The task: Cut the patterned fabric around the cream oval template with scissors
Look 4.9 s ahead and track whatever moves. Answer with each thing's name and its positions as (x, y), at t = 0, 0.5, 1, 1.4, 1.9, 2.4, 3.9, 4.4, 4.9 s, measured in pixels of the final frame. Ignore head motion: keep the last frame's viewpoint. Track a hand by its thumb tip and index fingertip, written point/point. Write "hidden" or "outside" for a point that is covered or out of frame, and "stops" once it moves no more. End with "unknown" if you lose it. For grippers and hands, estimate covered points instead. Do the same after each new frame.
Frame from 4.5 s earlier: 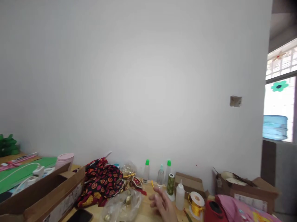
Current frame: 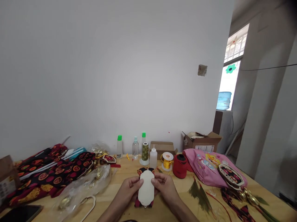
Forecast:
cream oval template: (146, 188) (129, 173) (137, 179) (145, 196) (146, 201) (157, 187) (138, 180) (141, 178) (143, 182)
black and red patterned fabric piece: (140, 188) (131, 180) (135, 191) (149, 179) (149, 181) (144, 183) (139, 198) (141, 197) (139, 202)
black scissors: hidden outside (168, 187) (164, 181) (161, 186) (172, 173) (164, 182) (160, 184) (162, 186)
left hand: (145, 180)/(148, 184) (130, 168)/(131, 166) (139, 173)/(140, 168) (149, 188)/(152, 180) (150, 187)/(154, 192) (141, 176)/(146, 177) (135, 170)/(143, 168) (145, 179)/(146, 170) (151, 186)/(151, 178)
right hand: (151, 179)/(148, 177) outside (172, 218)/(170, 198) (154, 188)/(159, 173) (153, 197)/(156, 179) (166, 178)/(167, 169) (159, 190)/(161, 175) (158, 193)/(160, 180) (161, 193)/(160, 183)

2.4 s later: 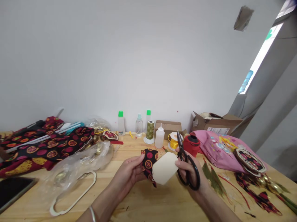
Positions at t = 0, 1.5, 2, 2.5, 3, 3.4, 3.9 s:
cream oval template: (165, 168) (142, 160) (145, 159) (148, 163) (150, 166) (148, 165) (146, 165)
black and red patterned fabric piece: (149, 164) (144, 181) (146, 180) (144, 185) (143, 188) (143, 190) (142, 191)
black scissors: (183, 155) (173, 164) (167, 164) (168, 167) (169, 168) (170, 168) (173, 164)
left hand: (146, 156)/(151, 157) (138, 150)/(147, 148) (151, 160)/(151, 150) (157, 168)/(157, 159) (159, 172)/(158, 163) (156, 170)/(156, 162) (155, 171)/(155, 161)
right hand: (177, 161)/(176, 150) (167, 171)/(169, 156) (165, 173)/(167, 161) (167, 173)/(166, 164) (171, 174)/(168, 167) (170, 175)/(167, 169) (175, 169)/(171, 163)

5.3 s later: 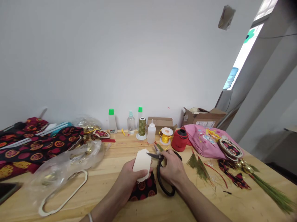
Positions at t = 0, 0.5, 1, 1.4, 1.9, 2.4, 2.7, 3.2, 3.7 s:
cream oval template: (142, 165) (140, 163) (140, 163) (137, 161) (139, 163) (140, 163) (140, 164) (138, 159) (140, 163)
black scissors: (161, 159) (159, 161) (160, 161) (158, 165) (159, 164) (159, 164) (160, 161) (158, 164) (159, 160)
right hand: (161, 165)/(159, 160) (160, 167)/(158, 162) (160, 168)/(158, 163) (160, 169)/(158, 163) (159, 168)/(158, 163) (160, 169)/(158, 164) (160, 169)/(158, 163) (157, 171)/(157, 166) (160, 167)/(159, 161)

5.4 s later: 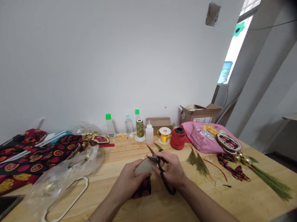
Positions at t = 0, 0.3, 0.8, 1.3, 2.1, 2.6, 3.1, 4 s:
cream oval template: (144, 167) (145, 161) (144, 166) (134, 158) (138, 164) (137, 163) (134, 161) (136, 164)
left hand: (150, 172)/(151, 166) (148, 166)/(147, 158) (145, 157)/(151, 157) (139, 161)/(136, 149) (145, 169)/(143, 159) (144, 170)/(143, 160) (142, 167)/(140, 157) (144, 170)/(143, 161)
right hand: (156, 167)/(153, 156) (156, 162)/(157, 157) (155, 163)/(154, 155) (159, 167)/(156, 159) (160, 168)/(155, 161) stops

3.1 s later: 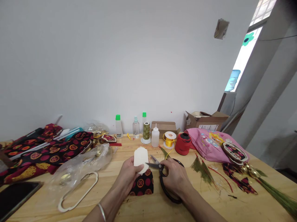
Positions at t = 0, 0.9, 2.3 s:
cream oval template: (141, 160) (143, 164) (151, 170)
left hand: (148, 167)/(147, 158) (150, 171)/(149, 162) (156, 175)/(155, 163)
right hand: (163, 172)/(160, 166) (165, 171)/(160, 164) (158, 170)/(157, 159)

